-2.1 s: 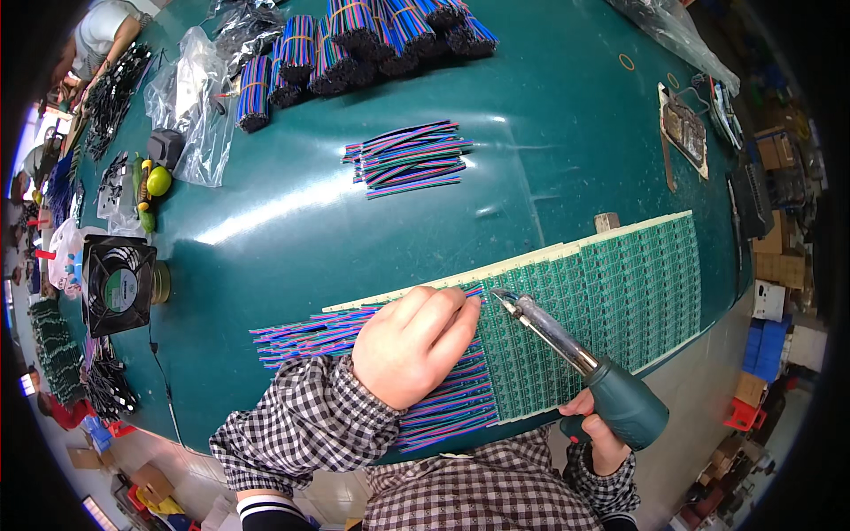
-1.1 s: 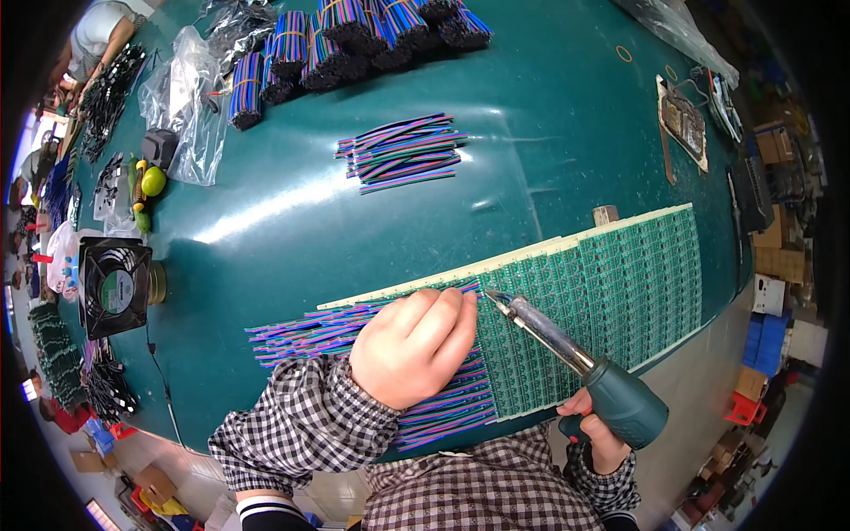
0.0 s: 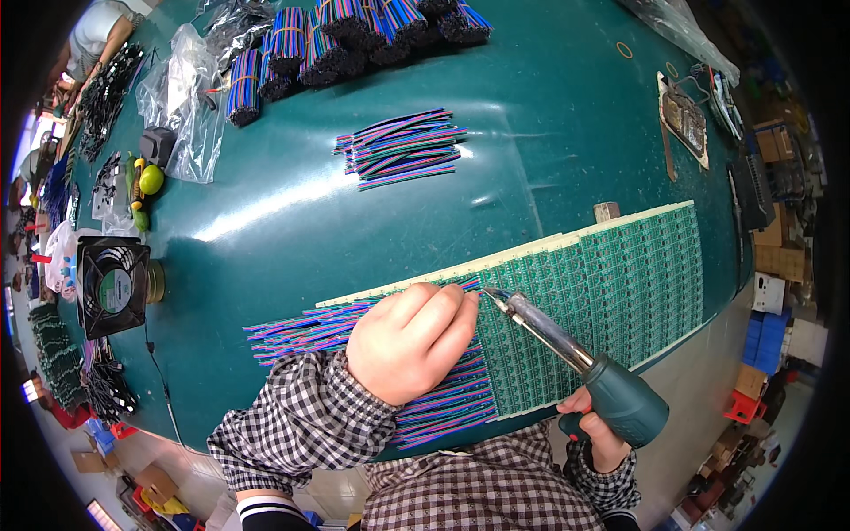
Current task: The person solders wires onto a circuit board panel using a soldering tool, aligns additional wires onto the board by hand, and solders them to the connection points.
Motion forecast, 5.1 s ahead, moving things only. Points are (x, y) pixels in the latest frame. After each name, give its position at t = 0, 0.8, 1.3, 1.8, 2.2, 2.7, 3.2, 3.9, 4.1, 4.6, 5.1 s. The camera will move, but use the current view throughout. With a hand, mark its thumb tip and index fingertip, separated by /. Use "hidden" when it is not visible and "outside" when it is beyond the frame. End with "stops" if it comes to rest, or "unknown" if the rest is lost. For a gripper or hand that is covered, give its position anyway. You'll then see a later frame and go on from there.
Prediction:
green soldering gun: (604, 376) (608, 376) (606, 375) (603, 377) (607, 378) (606, 381) (602, 381) (623, 373) (639, 366) stops
multicolored ribbon wire: (408, 178) (408, 178) (408, 178) (408, 178) (408, 178) (408, 178) (408, 178) (408, 178) (408, 178) (441, 208) (476, 305)
left hand: (450, 333)/(470, 297) (447, 332)/(472, 295) (447, 326)/(467, 293) (448, 333)/(474, 296) (449, 333)/(474, 296) (452, 333)/(469, 298) (453, 333)/(469, 299) (444, 338)/(469, 296) (412, 295)/(450, 268) (421, 205)/(412, 194) (450, 345)/(476, 304)
right hand: (564, 421)/(588, 376) (568, 423)/(593, 376) (566, 422)/(592, 376) (562, 423)/(588, 379) (562, 426)/(588, 380) (567, 426)/(588, 383) (564, 426)/(586, 386) (595, 425)/(591, 391) (626, 408)/(607, 386) (633, 400)/(609, 374) (627, 407)/(604, 377)

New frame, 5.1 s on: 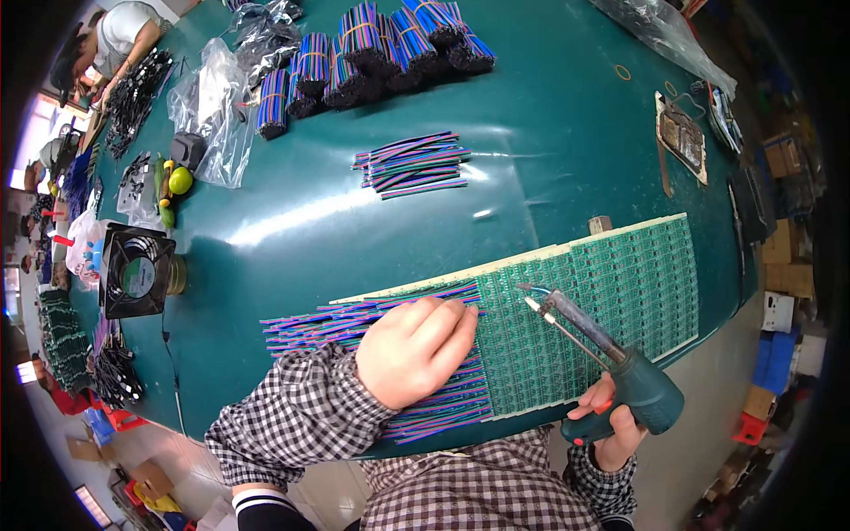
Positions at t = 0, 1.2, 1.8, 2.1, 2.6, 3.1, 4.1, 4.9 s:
green soldering gun: (632, 368) (595, 389) stops
right hand: (619, 410)/(598, 383) (556, 430)/(581, 395) (561, 433)/(586, 392) (556, 430)/(580, 395) (568, 430)/(589, 389) (558, 434)/(582, 392) stops

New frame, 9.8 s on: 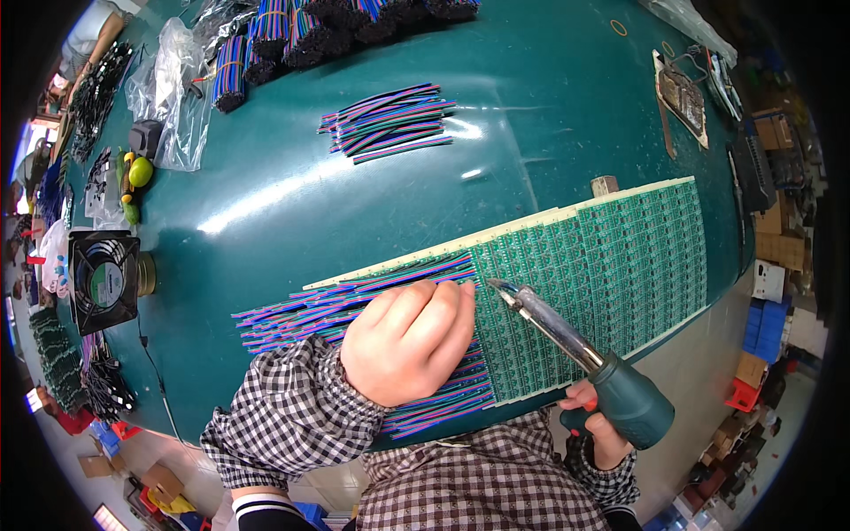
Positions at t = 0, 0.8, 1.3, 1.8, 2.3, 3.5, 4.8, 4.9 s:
green soldering gun: (612, 374) (605, 375) (611, 376) (607, 375) (607, 375) (733, 323) hidden (789, 297)
right hand: (573, 422)/(594, 373) (565, 426)/(586, 380) (565, 421)/(588, 381) (565, 422)/(587, 381) (563, 421)/(587, 375) (725, 359)/(715, 322) unknown

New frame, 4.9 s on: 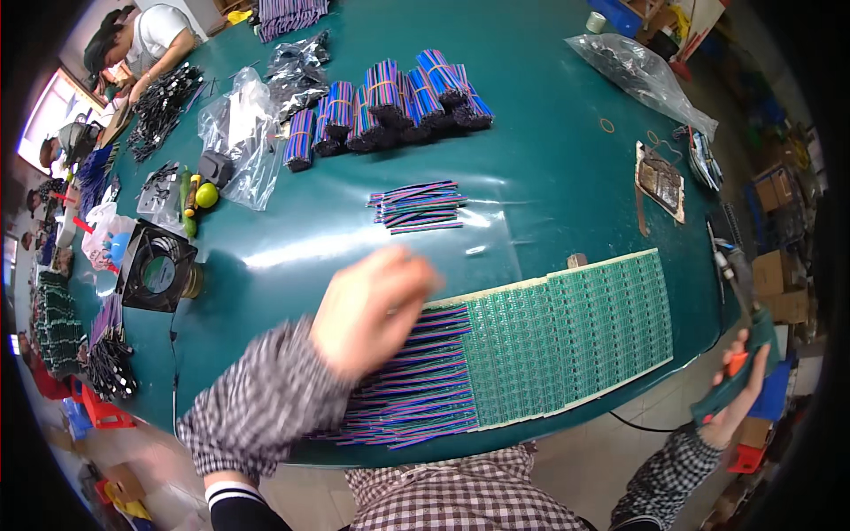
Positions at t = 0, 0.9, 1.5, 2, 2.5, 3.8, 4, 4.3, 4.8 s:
green soldering gun: (758, 325) (660, 362) (599, 406) (577, 417) (568, 418) (573, 418) (573, 417) (574, 419) (580, 416)
multicolored ribbon wire: (426, 228) (445, 308) (452, 332) stops
left hand: (413, 302)/(431, 284) (429, 339)/(453, 313) (436, 370)/(454, 340) stops
right hand: (763, 343)/(745, 325) (668, 394)/(635, 372) (589, 446)/(573, 413) (546, 454)/(563, 418) (532, 458)/(558, 421) (532, 459)/(556, 424) (536, 455)/(558, 420) (539, 454)/(559, 425) (544, 455)/(562, 427)

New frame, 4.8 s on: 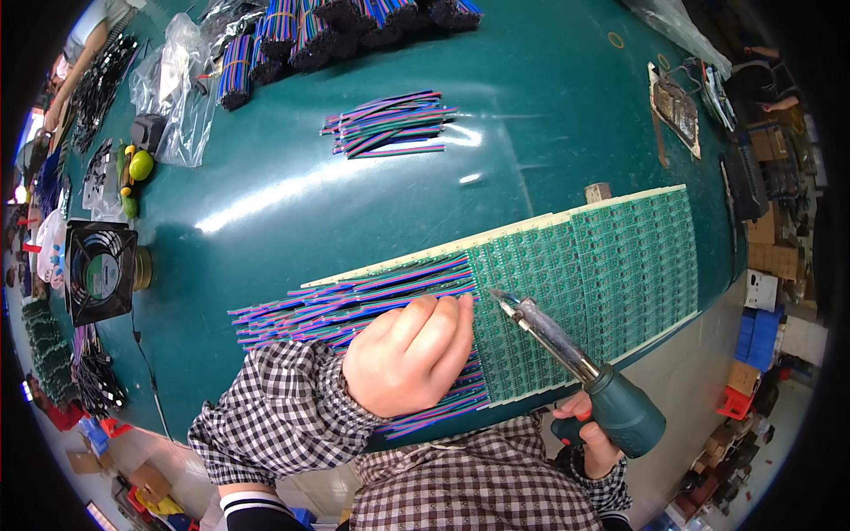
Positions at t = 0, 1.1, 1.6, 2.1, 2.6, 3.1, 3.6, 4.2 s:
right hand: (568, 432)/(584, 393) (585, 426)/(585, 375) (572, 434)/(587, 385) (557, 436)/(579, 393) (558, 434)/(581, 389) (557, 438)/(581, 397) (553, 437)/(578, 397) (566, 440)/(581, 390)

